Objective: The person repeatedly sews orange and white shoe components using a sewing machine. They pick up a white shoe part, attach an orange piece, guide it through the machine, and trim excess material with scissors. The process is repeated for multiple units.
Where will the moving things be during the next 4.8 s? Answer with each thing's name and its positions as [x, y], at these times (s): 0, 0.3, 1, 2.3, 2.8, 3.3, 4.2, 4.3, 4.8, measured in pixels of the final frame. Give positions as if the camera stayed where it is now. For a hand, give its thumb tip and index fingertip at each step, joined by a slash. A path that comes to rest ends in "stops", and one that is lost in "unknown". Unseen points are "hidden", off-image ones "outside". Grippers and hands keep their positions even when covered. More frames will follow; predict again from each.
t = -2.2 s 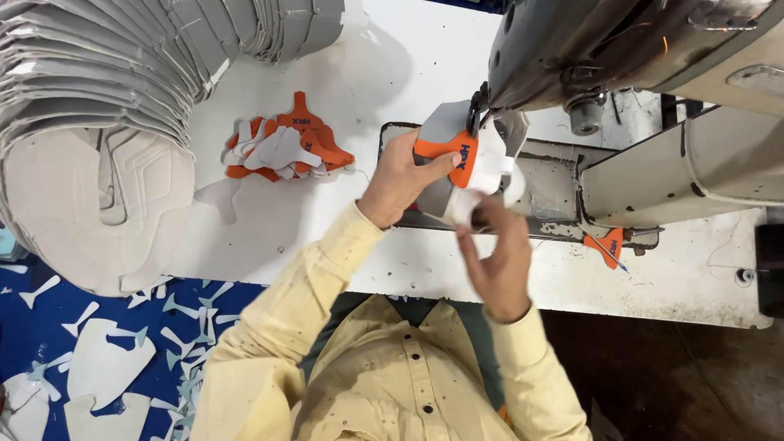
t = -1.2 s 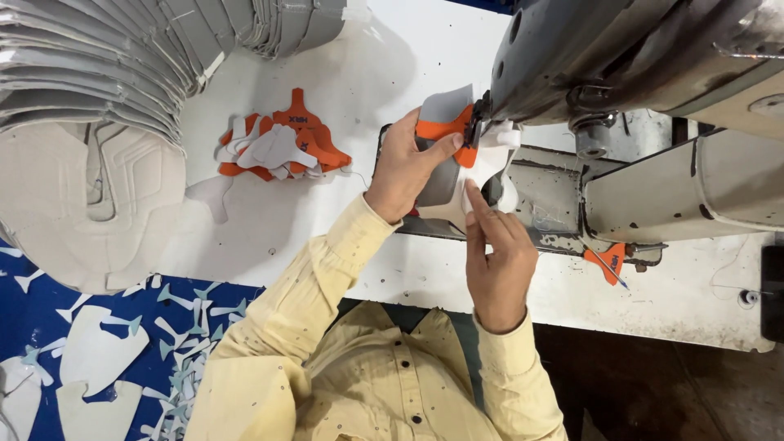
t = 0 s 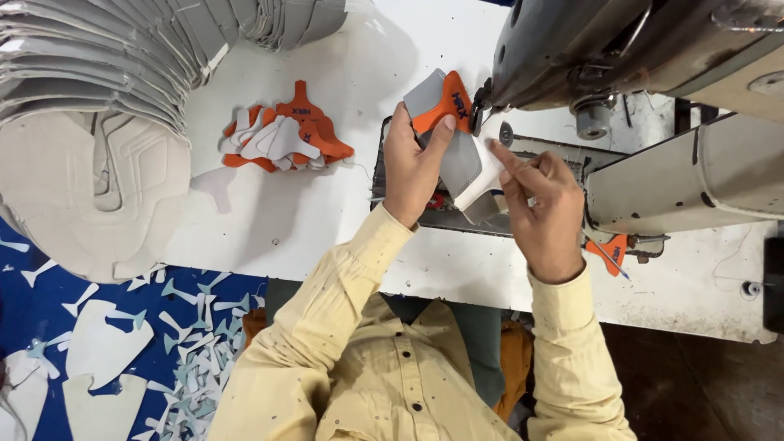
grey and white shoe upper with orange tab: [459, 147] [458, 152] [449, 148] [461, 95] [464, 77] [444, 108] [474, 114] stops
grey and white shoe upper: [96, 190] [96, 190] [96, 190] [96, 190] [96, 190] [96, 190] [320, 245] [376, 225] [411, 232]
left hand: [450, 116]/[437, 103] [400, 138]/[396, 120] [423, 194]/[427, 157] [442, 137]/[446, 119] [445, 112]/[434, 104] [427, 146]/[438, 119] [174, 271]/[137, 261] [244, 216]/[225, 205] [454, 296]/[459, 273]
right hand: [505, 170]/[499, 140] [504, 173]/[501, 143] [499, 163]/[482, 153] [507, 118]/[501, 109] unknown

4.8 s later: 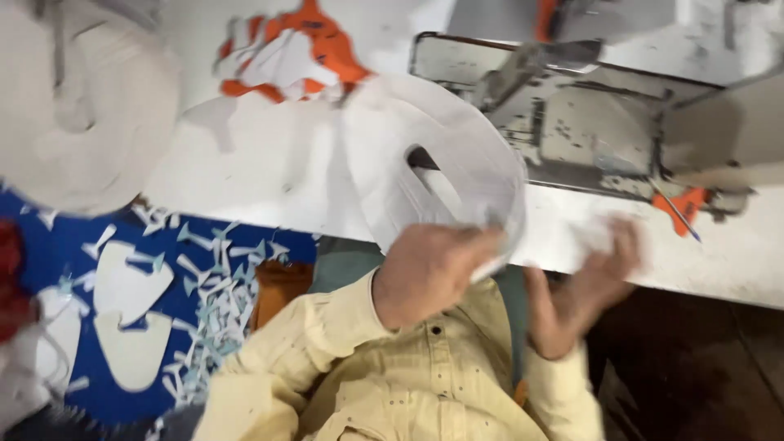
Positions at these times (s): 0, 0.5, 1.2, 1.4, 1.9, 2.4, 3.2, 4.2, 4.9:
grey and white shoe upper: [435, 172] [433, 174] [427, 169] [427, 169] [425, 175] [422, 175] [422, 174] [543, 146] [529, 117]
orange HRX heel tab: hidden hidden hidden hidden [427, 254] [430, 247] [430, 249] [536, 132] [524, 88]
left hand: [482, 243]/[490, 217] [328, 93]/[324, 66] [309, 75]/[300, 59] [309, 60]/[309, 55] [413, 255]/[417, 234] [416, 245]/[408, 240] [420, 248]/[407, 230] [534, 106]/[519, 90] [525, 58]/[517, 59]
right hand: [528, 251]/[615, 232] [442, 237]/[444, 218] [443, 232]/[445, 215] [441, 231]/[443, 213] [446, 228]/[443, 212] [451, 235]/[439, 222] [435, 242]/[436, 235] [540, 142]/[601, 70] [540, 93]/[601, 25]

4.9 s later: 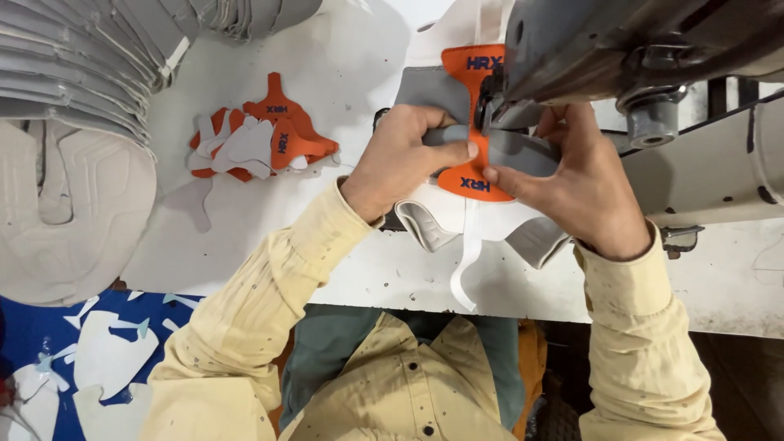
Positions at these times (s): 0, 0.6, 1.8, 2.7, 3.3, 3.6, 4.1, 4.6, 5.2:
grey and white shoe upper with orange tab: [463, 67] [463, 67] [463, 67] [463, 67] [463, 67] [463, 67] [463, 67] [463, 67] [331, 146]
grey and white shoe upper: [490, 184] [492, 165] [475, 134] [477, 104] [457, 108] [455, 109] [456, 108] [466, 184] [465, 183]
orange HRX heel tab: [475, 174] [479, 151] [469, 125] [464, 91] [455, 88] [451, 90] [453, 85] [456, 171] [455, 162]
red thread snips: hidden [390, 193] [390, 193] [390, 193] [390, 193] [390, 193] [390, 193] [391, 215] [392, 233]
left hand: [470, 151]/[465, 148] [457, 153]/[448, 95] [450, 118]/[464, 52] [461, 73]/[511, 17] [432, 97]/[435, 40] [427, 97]/[428, 41] [432, 94]/[432, 31] [442, 214]/[408, 192] [362, 217]/[298, 169]
right hand: [491, 176]/[537, 115] [529, 206]/[545, 133] [514, 197]/[496, 154] [476, 180]/[480, 123] [536, 157]/[505, 123] [535, 157]/[501, 124] [534, 157]/[500, 124] [573, 110]/[576, 91] [400, 238]/[405, 223]

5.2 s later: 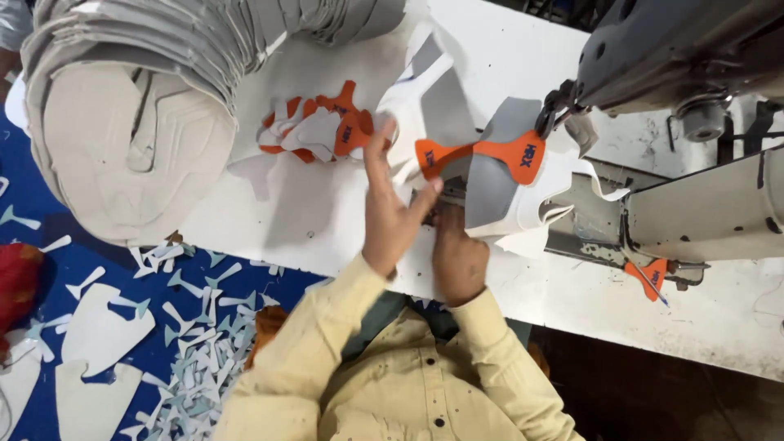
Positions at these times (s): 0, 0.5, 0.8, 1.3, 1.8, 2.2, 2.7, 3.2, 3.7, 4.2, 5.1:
grey and white shoe upper with orange tab: [423, 110] [429, 95] [431, 92] [430, 91] [427, 111] outside hidden hidden hidden hidden hidden
grey and white shoe upper: [521, 174] [521, 174] [521, 174] [521, 174] [521, 174] [521, 174] [530, 163] [545, 163] [536, 165] [536, 165] [531, 161]
orange HRX heel tab: [518, 154] [518, 154] [518, 154] [518, 154] [518, 154] [518, 154] [519, 149] [542, 124] [544, 120] [537, 139] [521, 149]
red thread snips: [435, 214] [460, 171] [463, 169] [462, 164] [468, 167] [445, 204] [508, 183] stops
left hand: [437, 177]/[389, 125] [410, 134]/[388, 107] [409, 136]/[388, 106] [406, 134]/[386, 105] [395, 143]/[381, 118] [480, 76]/[435, 20] [511, 180]/[492, 125] [538, 135]/[527, 128] [541, 129]/[530, 125] [530, 156]/[537, 141] [490, 134]/[485, 126]
right hand: [439, 221]/[446, 209] [463, 182]/[444, 192] [467, 184]/[449, 192] [467, 179]/[449, 189] [481, 174]/[460, 192] [450, 248]/[458, 213] [518, 219]/[530, 222] [607, 152]/[588, 151] [558, 138]/[573, 152] [549, 151]/[574, 146] [543, 150]/[574, 150]

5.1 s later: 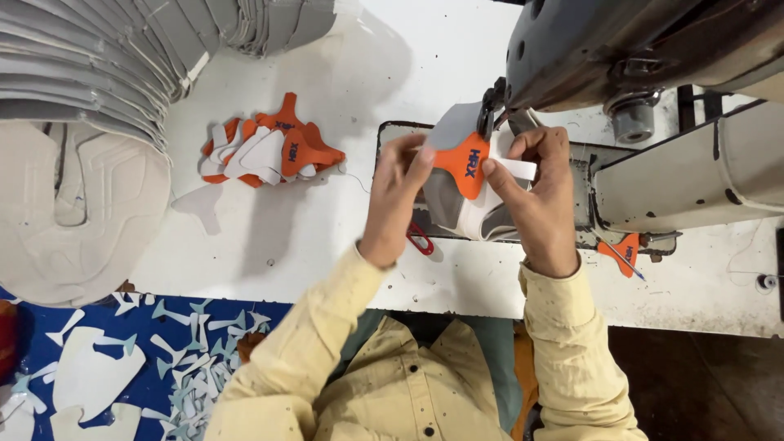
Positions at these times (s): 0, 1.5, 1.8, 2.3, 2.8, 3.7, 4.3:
grey and white shoe upper: [475, 174] [471, 152] [469, 142] [467, 139] [461, 148] stops
orange HRX heel tab: [464, 163] [458, 124] [462, 111] [457, 99] [451, 108] [455, 141] [466, 146]
left hand: [426, 155]/[426, 142] [466, 130]/[463, 112] [469, 130]/[463, 108] [467, 115]/[451, 99] [402, 143]/[387, 105] [431, 182]/[445, 147] [459, 209]/[460, 160]
right hand: [485, 162]/[516, 158] [473, 209]/[482, 190] [473, 210]/[482, 172] [502, 185]/[498, 146] [511, 177]/[505, 139] [514, 173]/[500, 151] [529, 136]/[509, 115]

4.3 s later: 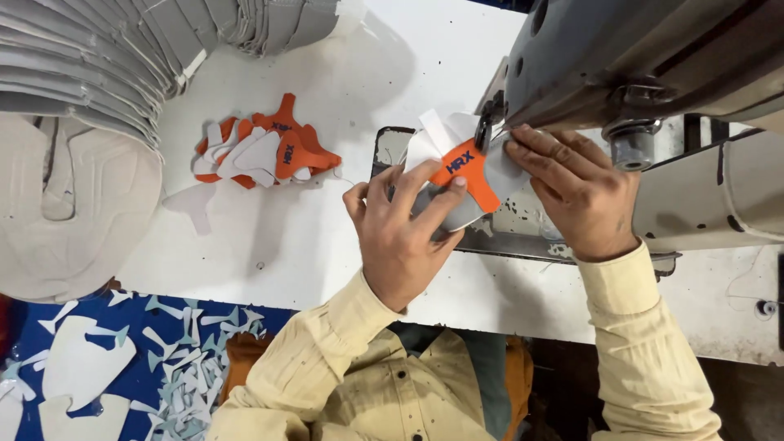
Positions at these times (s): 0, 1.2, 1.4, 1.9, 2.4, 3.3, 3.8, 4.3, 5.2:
grey and white shoe upper: [466, 172] [489, 108] [497, 119] [493, 134] stops
orange HRX heel tab: [467, 169] [487, 110] [483, 124] [487, 133] stops
grey and white shoe upper: [71, 206] [71, 206] [71, 206] [95, 202] [78, 282] [455, 263] [410, 248] [423, 254] [415, 247]
left hand: [458, 232]/[460, 186] [451, 147]/[468, 131] [451, 169]/[466, 150] [115, 270]/[22, 299] outside [310, 189]/[315, 167] [431, 321]/[409, 262] [451, 311]/[449, 282] [432, 314]/[425, 309]
right hand: [533, 160]/[513, 139] [779, 265]/outside [746, 272]/outside [553, 305]/[551, 289] [449, 317]/[435, 310] [526, 315]/[528, 287] [462, 306]/[475, 274] [506, 308]/[494, 267] [456, 322]/[469, 264]

